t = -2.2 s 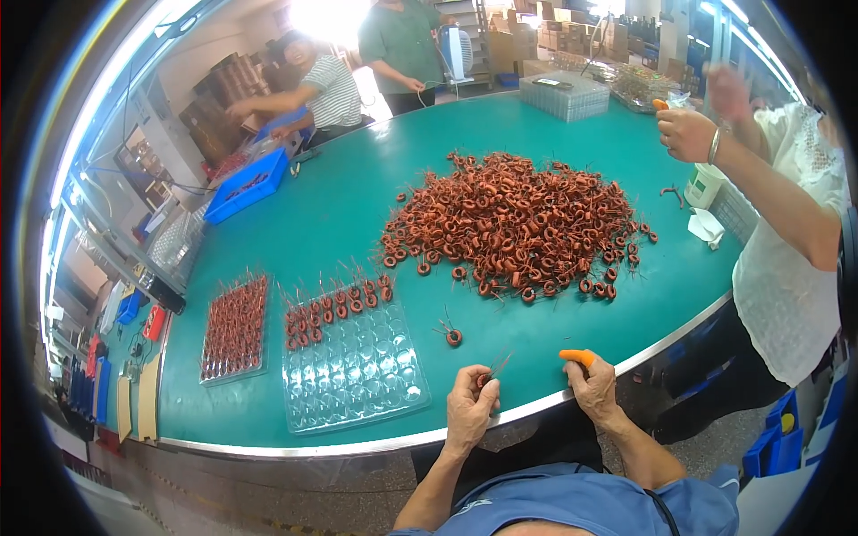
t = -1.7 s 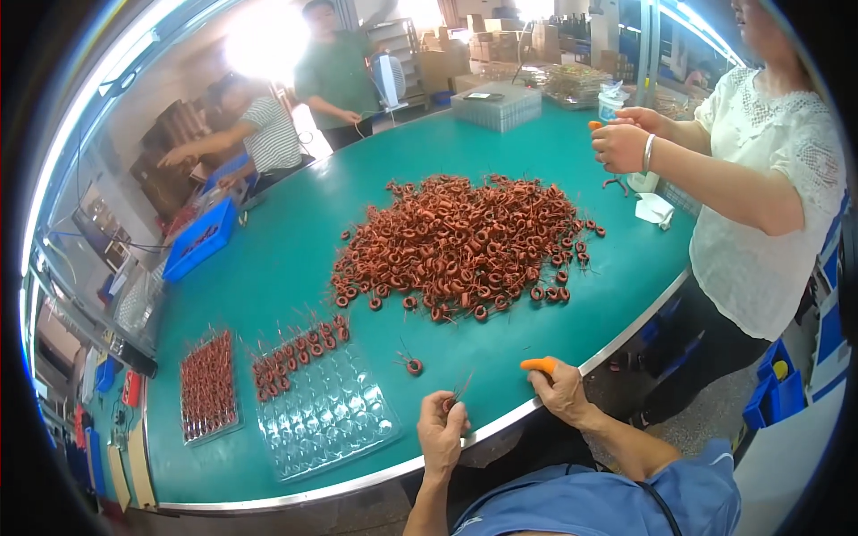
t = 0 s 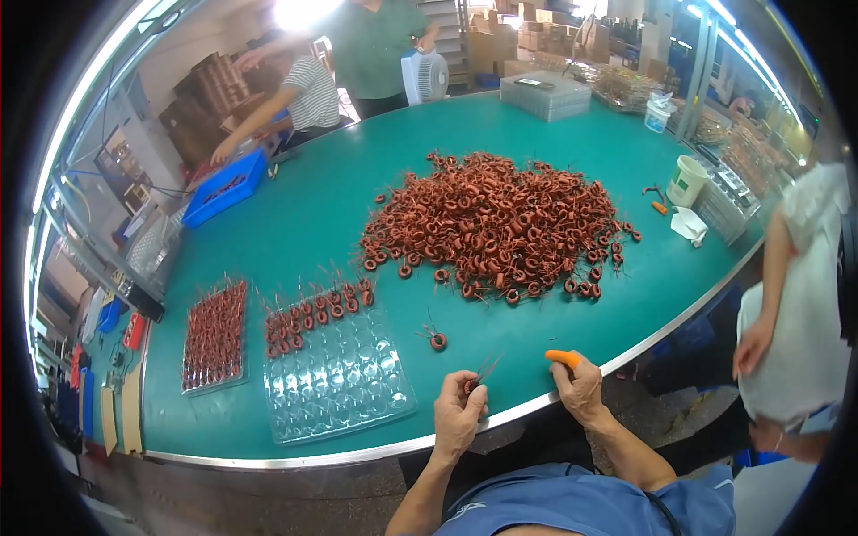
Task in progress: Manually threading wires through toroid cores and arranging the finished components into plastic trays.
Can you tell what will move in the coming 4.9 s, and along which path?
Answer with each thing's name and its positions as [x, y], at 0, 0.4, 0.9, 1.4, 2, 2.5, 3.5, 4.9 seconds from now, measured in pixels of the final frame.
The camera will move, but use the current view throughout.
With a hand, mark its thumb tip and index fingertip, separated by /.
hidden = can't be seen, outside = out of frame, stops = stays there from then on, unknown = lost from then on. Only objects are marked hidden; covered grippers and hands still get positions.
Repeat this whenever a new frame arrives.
copper-wound toroid with wire leads: [472, 387] [459, 369] [468, 389] [447, 379] [298, 400] [297, 318] hidden [310, 331]
copper-wound toroid with wire leads: [438, 342] [438, 342] [438, 342] [438, 342] [431, 329] hidden hidden [465, 357]
left hand: [481, 388]/[474, 377] [471, 370]/[465, 360] [474, 391]/[465, 376] [456, 376]/[455, 365] [316, 390]/[312, 387] [305, 317]/[303, 315] [438, 349]/[435, 335] [469, 365]/[470, 360]
right hand: [558, 363]/[552, 355] [532, 351]/[524, 340] [479, 368]/[472, 358] [478, 346]/[473, 331] [436, 334]/[430, 324] [438, 332]/[432, 323] [436, 340]/[423, 329] [450, 305]/[441, 306]

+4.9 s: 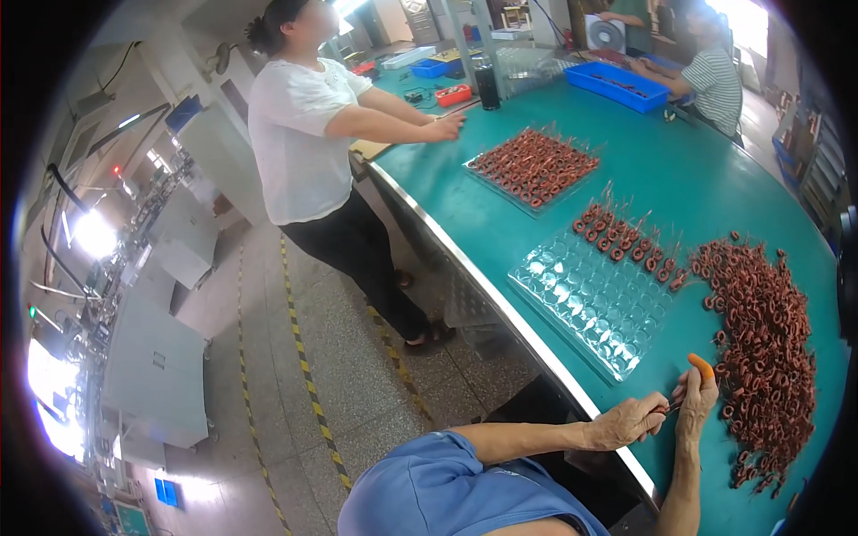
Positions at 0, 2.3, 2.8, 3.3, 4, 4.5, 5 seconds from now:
copper-wound toroid with wire leads: [664, 406] [649, 414] stops

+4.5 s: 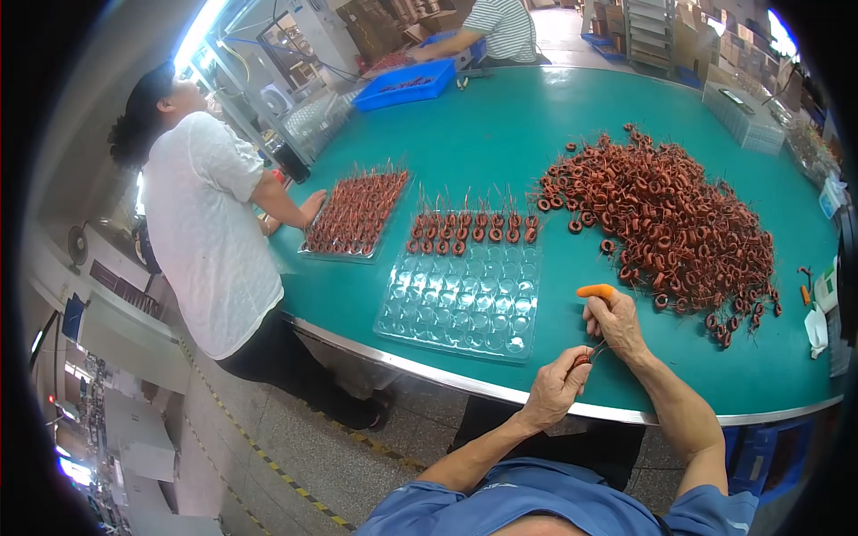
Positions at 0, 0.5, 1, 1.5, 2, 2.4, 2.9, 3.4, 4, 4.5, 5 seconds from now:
copper-wound toroid with wire leads: [582, 360] [578, 359] [581, 353] [586, 352] [590, 344] [490, 350] [509, 358] [529, 366] [556, 348] [552, 337] [559, 320]
right hand: [590, 298]/[580, 295] [592, 299]/[580, 296] [596, 296]/[585, 293] [596, 294]/[586, 291] [598, 289]/[588, 286] [597, 286]/[589, 283] [599, 287]/[591, 283] [579, 324]/[564, 304] [569, 327]/[561, 322] [577, 329]/[578, 320] [587, 316]/[587, 311]

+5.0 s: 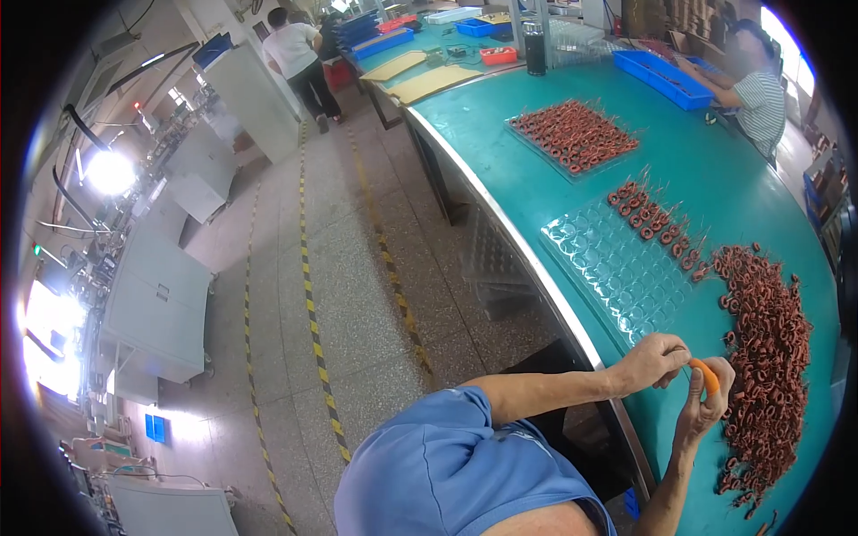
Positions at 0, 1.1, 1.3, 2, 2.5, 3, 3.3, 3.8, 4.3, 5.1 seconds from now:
copper-wound toroid with wire leads: [678, 352] [683, 349] [683, 356] [689, 364] [676, 357] [681, 370] [659, 345] [669, 360] stops
left hand: [687, 354]/[686, 364] [685, 360]/[693, 345] [686, 364]/[694, 352] [688, 371]/[694, 355] [683, 362]/[679, 361] [683, 371]/[684, 369] [674, 350]/[677, 349] [680, 366]/[683, 354] [669, 383]/[677, 374] [679, 377]/[680, 360]
right hand: [697, 368]/[699, 365] [714, 364]/[705, 348] [703, 364]/[689, 356] [717, 366]/[699, 370] [710, 362]/[707, 344] [703, 374]/[692, 372] [715, 356]/[697, 350] [698, 362]/[680, 370] [686, 367]/[678, 378] [698, 367]/[687, 372]

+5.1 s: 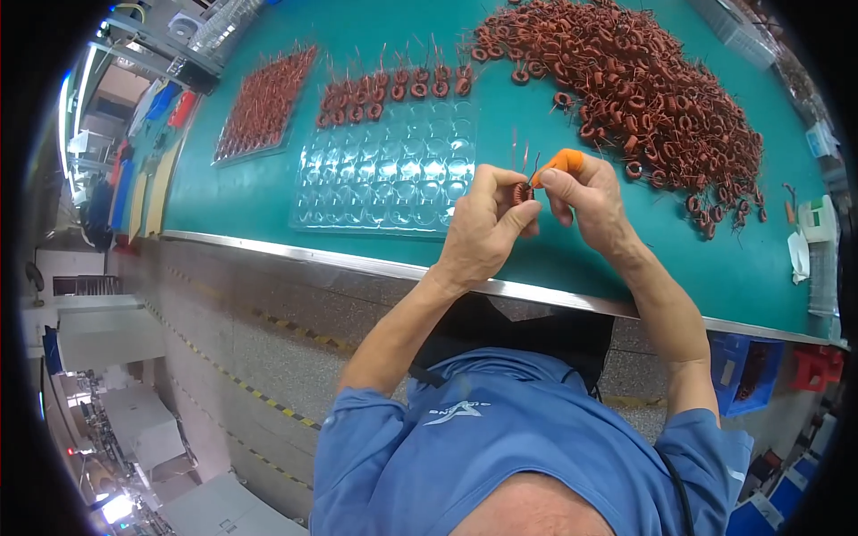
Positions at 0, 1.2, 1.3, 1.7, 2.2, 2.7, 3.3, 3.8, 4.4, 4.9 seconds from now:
copper-wound toroid with wire leads: [520, 194] [492, 212] [493, 210] [502, 213] [518, 187] [384, 99] [384, 112] stops
copper-wound toroid with wire leads: [520, 76] [520, 76] [520, 76] [520, 76] [520, 76] [520, 76] [520, 76] [518, 105] [514, 147] [528, 212]
left hand: [534, 204]/[519, 185] [505, 211]/[517, 203] [504, 211]/[513, 200] [511, 221]/[503, 206] [518, 223]/[502, 198] [517, 227]/[515, 213] [523, 221]/[524, 213] [528, 217]/[530, 211] [481, 193]/[494, 174] [531, 216]/[535, 199]
right hand: [543, 175]/[540, 187] [558, 147]/[537, 160] [559, 148]/[538, 158] [520, 195]/[515, 184] [540, 163]/[535, 162] [388, 81]/[396, 79] [520, 47]/[528, 43] [541, 75]/[533, 68] [519, 131]/[508, 94] [571, 183]/[558, 168]

